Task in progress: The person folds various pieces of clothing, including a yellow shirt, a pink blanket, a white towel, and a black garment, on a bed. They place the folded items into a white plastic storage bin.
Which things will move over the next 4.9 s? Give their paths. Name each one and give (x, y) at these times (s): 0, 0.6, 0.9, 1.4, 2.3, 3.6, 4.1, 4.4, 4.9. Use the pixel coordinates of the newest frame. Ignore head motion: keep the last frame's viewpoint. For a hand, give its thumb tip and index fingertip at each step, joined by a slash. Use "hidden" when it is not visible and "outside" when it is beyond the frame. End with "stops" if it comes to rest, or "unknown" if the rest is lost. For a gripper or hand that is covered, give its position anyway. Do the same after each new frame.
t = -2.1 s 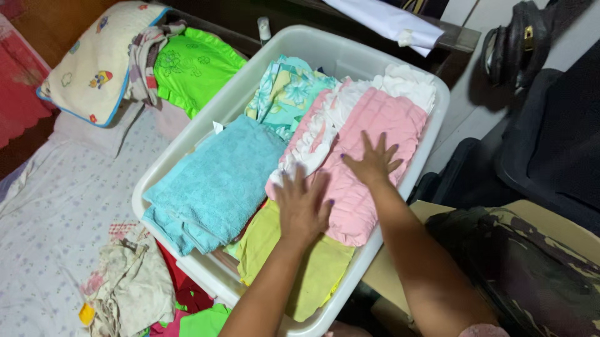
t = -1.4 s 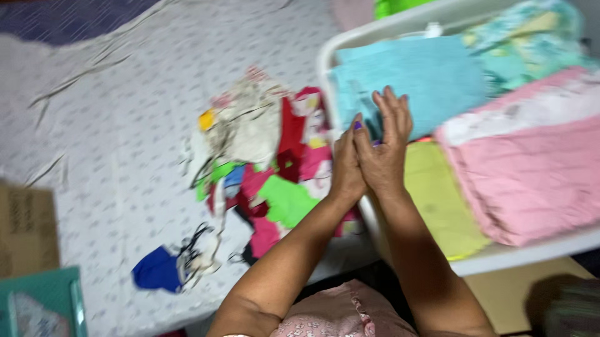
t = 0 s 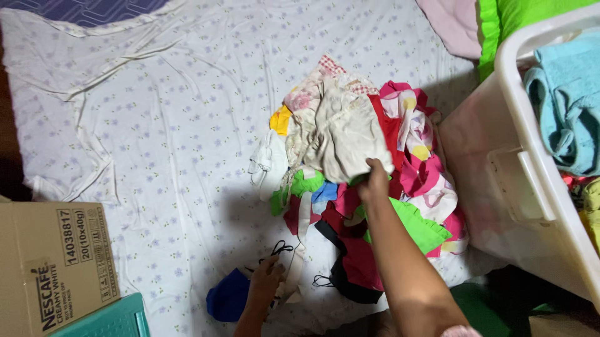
off-white cloth with straps: (339, 131) (428, 163) (362, 223) (280, 263) outside outside (330, 293) (307, 225) (289, 247)
left hand: (281, 266)/(277, 258) (307, 245)/(312, 234) (299, 250)/(333, 215) (280, 271)/(282, 227) outside outside/(283, 333) (235, 284)/(268, 268) (214, 234)/(207, 200) (177, 278)/(114, 184)
right hand: (368, 158)/(368, 157) (507, 186)/(486, 145) (444, 212)/(409, 182) (371, 243)/(401, 186) (451, 235)/(401, 217) (352, 274)/(329, 284) (427, 221)/(381, 223) (404, 174)/(394, 154) (391, 214)/(411, 120)

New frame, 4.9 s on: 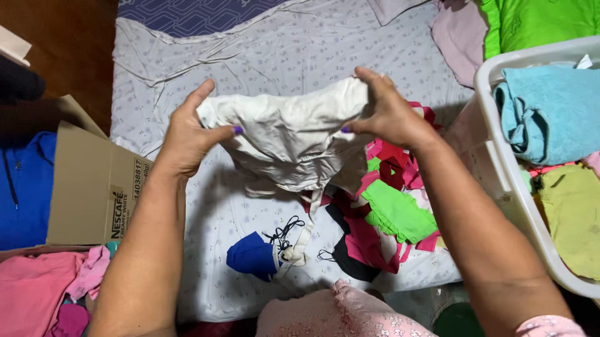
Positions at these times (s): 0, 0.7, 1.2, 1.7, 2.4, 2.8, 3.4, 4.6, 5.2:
off-white cloth with straps: (291, 136) (260, 190) (242, 182) (259, 204) (256, 189) (335, 152) (511, 163) outside outside
left hand: (234, 133)/(215, 86) (205, 193)/(199, 186) (205, 176)/(206, 174) (224, 224)/(207, 227) (248, 191)/(255, 198) (285, 149)/(301, 148) (419, 154)/(427, 136) outside outside
right hand: (349, 128)/(357, 72) (321, 177)/(316, 170) (284, 155)/(271, 152) (295, 212)/(295, 203) (335, 212)/(332, 216) (350, 199)/(324, 205) outside/(552, 171) outside outside

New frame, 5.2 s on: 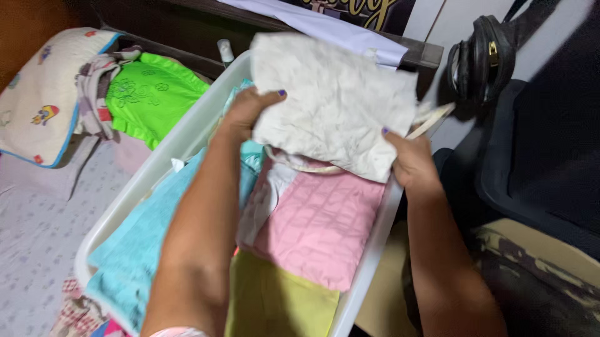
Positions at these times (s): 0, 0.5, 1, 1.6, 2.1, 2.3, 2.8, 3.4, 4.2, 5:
off-white cloth with straps: (330, 105) (346, 106) (352, 102) (338, 115) (340, 140) (254, 196) stops
left hand: (282, 99)/(271, 87) (352, 124)/(335, 99) (397, 147)/(396, 123) (332, 155)/(323, 123) (256, 163)/(246, 136) (157, 206)/(124, 179) outside outside outside outside
right hand: (383, 130)/(391, 113) (412, 89)/(449, 90) (419, 82)/(447, 69) (341, 142)/(362, 117) (334, 136)/(344, 115) (199, 181)/(200, 149) outside outside outside outside

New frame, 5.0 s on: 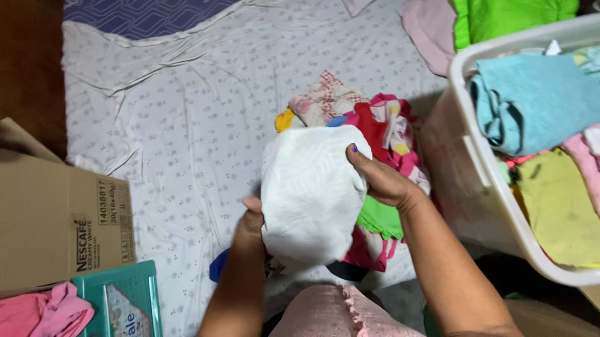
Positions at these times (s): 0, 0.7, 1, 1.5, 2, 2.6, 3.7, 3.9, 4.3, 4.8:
small white towel: (311, 195) (329, 204) (340, 190) (428, 187) (521, 193) (548, 195) hidden hidden hidden hidden
blue garment with strings: (220, 267) (220, 267) (220, 267) (220, 267) (220, 267) (220, 267) (254, 251) (271, 218) (240, 209) (240, 209)
black garment: (347, 271) (347, 271) (347, 271) (347, 271) (347, 271) (347, 271) (347, 271) (347, 271) (347, 271) (333, 244)
pink garment with white trim: (367, 249) (367, 249) (367, 249) (367, 249) (367, 249) (367, 249) (367, 249) (367, 249) (367, 249) (346, 217)
left hand: (289, 196)/(299, 172) (301, 185)/(307, 173) (314, 196)/(295, 164) (422, 159)/(436, 150) (489, 163)/(510, 172) (503, 161)/(524, 148) (260, 245)/(249, 253) (275, 224)/(270, 218) (276, 228)/(274, 227) (339, 242)/(318, 225)
right hand: (352, 149)/(327, 160) (370, 187)/(350, 187) (378, 188)/(368, 184) (480, 204)/(492, 171) (528, 239)/(535, 224) (525, 167)/(550, 147) (324, 225)/(328, 206) (325, 229)/(328, 211) (351, 224)/(363, 210) (380, 217)/(405, 228)

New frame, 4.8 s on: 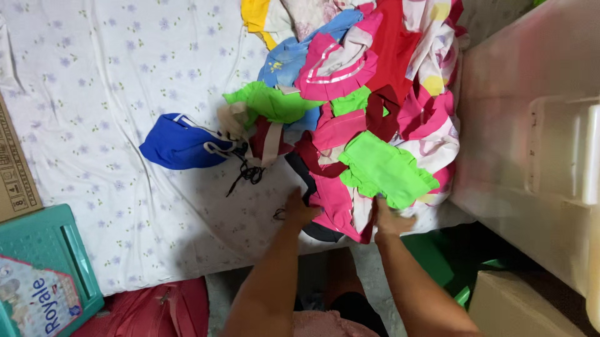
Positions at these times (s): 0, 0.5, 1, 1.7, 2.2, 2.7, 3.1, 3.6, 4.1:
black garment: (314, 215) (331, 254) (360, 312) outside outside outside hidden hidden hidden
pink garment with white trim: (339, 201) (355, 231) hidden hidden hidden hidden hidden hidden hidden
left hand: (321, 207)/(297, 182) (317, 236)/(328, 216) (315, 312)/(340, 250) (123, 322)/(216, 234) (235, 302)/(271, 246) (242, 308)/(280, 242) (494, 193)/(459, 122) unknown
right hand: (383, 193)/(408, 207) (370, 187)/(358, 183) (418, 186)/(375, 196) (404, 255)/(374, 235) (461, 218)/(431, 189) (481, 195)/(457, 165) (381, 216)/(370, 205) (489, 219)/(462, 180) (521, 331)/outside

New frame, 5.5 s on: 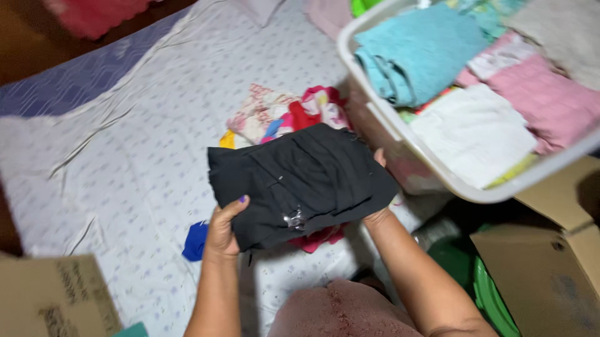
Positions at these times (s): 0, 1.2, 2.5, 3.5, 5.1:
black garment: (300, 187) (444, 129) (447, 118) stops
pink garment with white trim: (317, 240) (317, 240) (295, 216) (261, 217) (167, 170)
bright green ruffled garment: (344, 193) (344, 193) (319, 180) (321, 180) hidden
left hand: (247, 201)/(252, 182) (447, 88)/(437, 62) (287, 214)/(286, 212) (250, 219)/(250, 215) (29, 317)/(24, 316)
right hand: (368, 152)/(328, 149) (498, 139)/(548, 100) (327, 192)/(317, 168) (283, 242)/(285, 236) (261, 52)/(258, 60)

